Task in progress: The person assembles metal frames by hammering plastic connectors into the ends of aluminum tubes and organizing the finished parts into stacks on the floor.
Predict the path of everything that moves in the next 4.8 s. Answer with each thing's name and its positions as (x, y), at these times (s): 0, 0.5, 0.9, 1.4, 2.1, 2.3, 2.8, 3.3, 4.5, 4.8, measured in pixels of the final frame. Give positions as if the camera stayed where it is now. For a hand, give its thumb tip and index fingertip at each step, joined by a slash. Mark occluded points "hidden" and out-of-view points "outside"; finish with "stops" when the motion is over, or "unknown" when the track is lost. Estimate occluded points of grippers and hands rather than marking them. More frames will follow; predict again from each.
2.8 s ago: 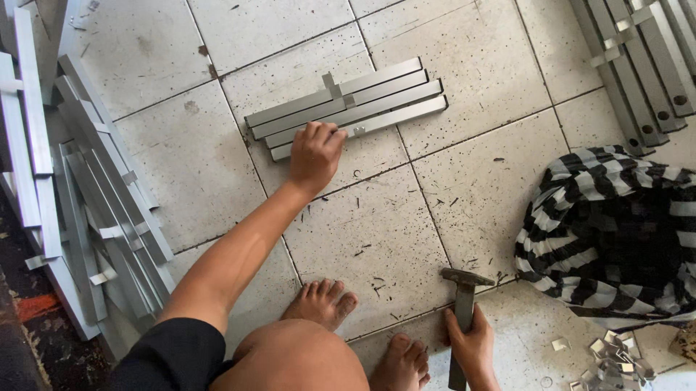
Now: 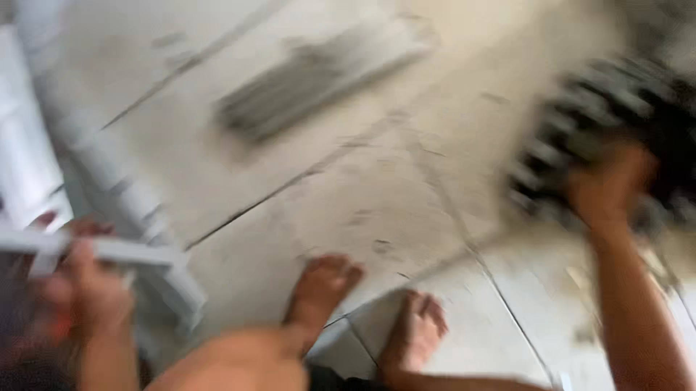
metal hammer: (593, 152) (618, 134) (639, 133) (652, 152) (655, 299) outside (636, 348) outside outside (654, 267)
square aluminum tube with tab: (76, 248) (361, 188) (404, 219) (528, 195) (482, 203) (481, 204) (482, 212) (452, 193) (437, 182) (440, 190)
black plastic end cap: hidden hidden hidden hidden (589, 246) (596, 253) (596, 269) (548, 212) (520, 204) (519, 224)
left hand: (89, 231)/(67, 219) (403, 245)/(384, 190) (439, 220)/(431, 197) (554, 213)/(567, 199) (539, 237)/(571, 223) (543, 241)/(552, 232) (553, 243)/(554, 243) (529, 254)/(522, 219) (492, 229)/(490, 215) (503, 244)/(497, 224)
right hand: (584, 179)/(608, 160) (616, 151)/(629, 144) (619, 144)/(636, 145) (632, 149)/(660, 147) (593, 276)/(598, 227) (608, 270)/(606, 231) (586, 287)/(606, 249) (681, 352)/outside outside/(683, 318) (643, 313)/(659, 334)

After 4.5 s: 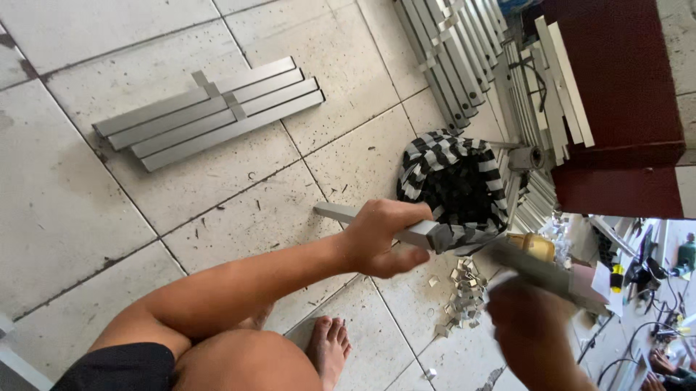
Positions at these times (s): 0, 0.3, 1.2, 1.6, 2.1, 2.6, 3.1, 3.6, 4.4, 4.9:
metal hammer: (538, 277) (499, 269) (450, 208) (418, 212) (463, 216) (570, 283) (515, 252) (487, 262) (531, 268) (493, 296)
square aluminum tube with tab: (381, 223) (379, 229) (229, 223) (247, 215) (285, 231) (391, 239) (377, 238) (378, 242) (374, 244) (365, 245)
black plastic end cap: (440, 237) (437, 250) (114, 245) (160, 247) (199, 248) (333, 232) (313, 236) (311, 231) (311, 227) (304, 221)
black plastic end cap: hidden hidden hidden hidden hidden (457, 241) (444, 238) (446, 253) (435, 262) (429, 270)
left hand: (430, 256)/(417, 245) (430, 266)/(421, 252) (187, 218)/(192, 232) (281, 248)/(268, 226) (344, 226)/(347, 209) (440, 259)/(457, 236) (427, 253)/(444, 231) (422, 261)/(443, 239) (417, 276)/(425, 249) (408, 276)/(419, 251)
right hand: (520, 299)/(511, 298) (499, 299)/(507, 310) (434, 226)/(443, 226) (410, 231)/(423, 223) (440, 226)/(454, 229) (485, 252)/(516, 264) (467, 243)/(484, 262) (462, 270)/(455, 235) (510, 298)/(517, 277) (503, 340)/(500, 328)

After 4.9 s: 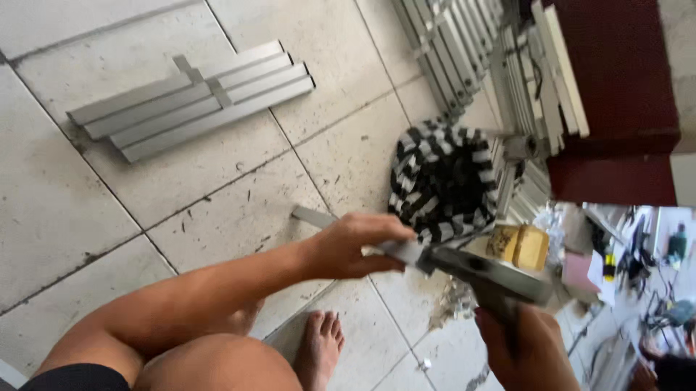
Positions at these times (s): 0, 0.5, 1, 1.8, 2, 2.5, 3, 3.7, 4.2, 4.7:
metal hammer: (492, 285) (496, 279) (478, 240) (347, 293) (357, 288) (345, 288) (350, 282) hidden hidden hidden
square aluminum tube with tab: (359, 235) (362, 236) (350, 174) (257, 191) (253, 175) (248, 109) (256, 120) (245, 119) stops
black plastic end cap: (294, 212) (300, 213) (233, 194) (138, 167) (129, 169) (135, 139) hidden hidden hidden hidden
black plastic end cap: (426, 260) (427, 260) (379, 159) (338, 208) (337, 180) (329, 87) stops
left hand: (404, 266)/(415, 241) (403, 262)/(417, 239) (368, 188)/(373, 167) (196, 175)/(192, 165) (180, 178)/(165, 164) (186, 142)/(175, 134) (215, 171)/(195, 158) (234, 142)/(199, 119) outside outside
right hand: (501, 328)/(498, 317) (495, 311)/(503, 312) (474, 279)/(471, 284) (343, 300)/(354, 313) (351, 294)/(358, 308) (342, 300)/(345, 311) (347, 295)/(346, 306) unknown

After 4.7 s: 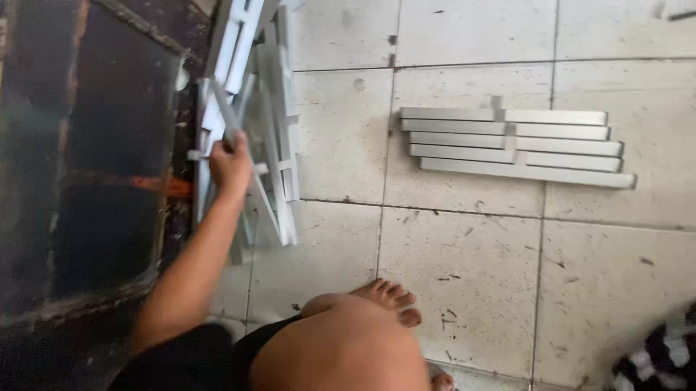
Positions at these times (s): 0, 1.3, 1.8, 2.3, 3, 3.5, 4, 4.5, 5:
square aluminum tube with tab: (241, 155) outside outside outside outside outside (614, 390) (612, 390) (617, 380)
left hand: (236, 135)/(235, 139) outside outside outside outside outside outside outside outside
right hand: (669, 287)/(674, 284) outside outside outside outside outside outside outside outside

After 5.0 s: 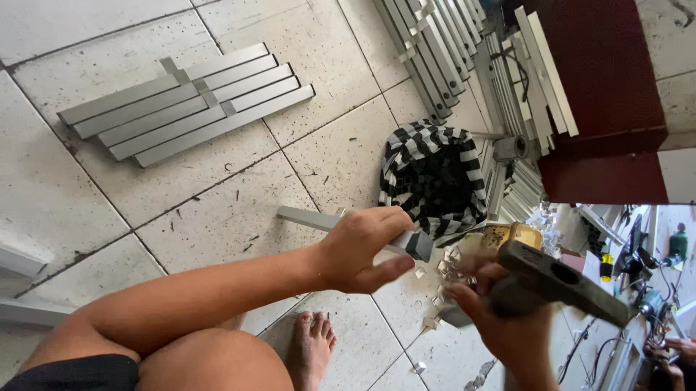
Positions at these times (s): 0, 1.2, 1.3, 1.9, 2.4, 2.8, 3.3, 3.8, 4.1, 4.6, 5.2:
metal hammer: (538, 287) (495, 277) (567, 309) (458, 260) (468, 254) (410, 236) (433, 223) (447, 195) (465, 168) (448, 165) (534, 267)
square aluminum tube with tab: (348, 228) (334, 226) (334, 224) (330, 218) (342, 211) (282, 144) (325, 197) (311, 213) (311, 215) (317, 227) (362, 226)
black plastic end cap: (420, 245) (398, 254) (399, 251) (385, 239) (397, 221) (237, 77) (236, 151) (242, 183) (253, 189) (272, 198) (299, 211)
left hand: (411, 260)/(408, 240) (375, 267)/(385, 250) (370, 265)/(385, 247) (362, 249)/(374, 243) (380, 234)/(384, 227) (279, 131)/(291, 133) (311, 226)/(294, 228) (337, 228)/(343, 213) (328, 224)/(337, 212) (342, 234)/(344, 226) (416, 250)/(415, 233)
right hand: (452, 287)/(478, 298) (480, 308)/(481, 303) (490, 307)/(476, 319) (459, 301)/(466, 306) (467, 293)/(486, 292) (386, 254)/(399, 253) (398, 239)/(414, 233) (417, 208)/(426, 205) (456, 178)/(466, 185) (448, 184)/(457, 183) (442, 249)/(450, 230)

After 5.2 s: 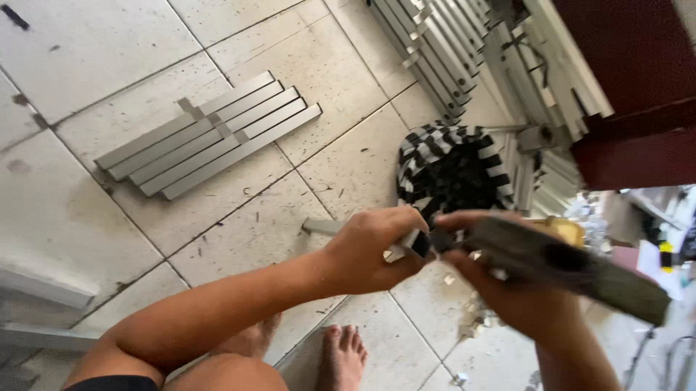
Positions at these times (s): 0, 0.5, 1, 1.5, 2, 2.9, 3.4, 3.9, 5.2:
metal hammer: (549, 263) (485, 253) (476, 275) (524, 260) (502, 283) (616, 304) (533, 270) (511, 278) (372, 305)
square aluminum tube with tab: (368, 235) (359, 236) (359, 235) (353, 234) (349, 241) (347, 234) (346, 229) (364, 232) (294, 250)
black plastic end cap: (304, 226) (293, 224) (292, 224) (282, 229) (280, 229) (285, 217) (284, 215) (303, 221) hidden
black plastic end cap: (442, 239) (434, 259) (431, 250) (428, 241) (418, 256) (419, 255) (411, 249) (424, 242) (351, 201)
left hand: (424, 254)/(421, 237) (427, 267)/(419, 253) (427, 258)/(421, 249) (423, 263)/(409, 250) (413, 264)/(410, 257) (405, 279)/(398, 258) (400, 272)/(399, 254) (412, 253)/(410, 244) (235, 311)/(238, 294)
right hand: (450, 252)/(456, 231) (445, 272)/(461, 247) (433, 258)/(451, 249) (491, 274)/(482, 282) (519, 310)/(507, 324) (555, 315)/(536, 307) (497, 298)/(498, 307) (513, 301)/(514, 306) (363, 304)/(369, 319)

